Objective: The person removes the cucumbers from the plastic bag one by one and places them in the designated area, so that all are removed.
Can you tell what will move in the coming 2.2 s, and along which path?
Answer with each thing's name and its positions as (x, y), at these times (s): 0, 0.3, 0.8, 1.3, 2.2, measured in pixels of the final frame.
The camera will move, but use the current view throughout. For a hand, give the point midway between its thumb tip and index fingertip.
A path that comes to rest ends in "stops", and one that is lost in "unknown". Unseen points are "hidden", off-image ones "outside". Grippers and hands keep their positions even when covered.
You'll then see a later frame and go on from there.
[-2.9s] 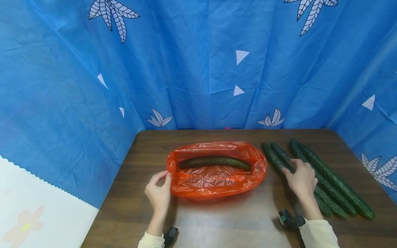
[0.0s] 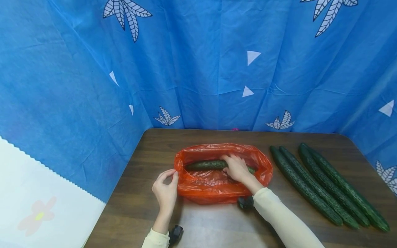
dark green cucumber: (220, 165) (221, 167) (223, 167) (221, 165) (215, 148)
right hand: (222, 165) (222, 167) (223, 169) (222, 167) (216, 149)

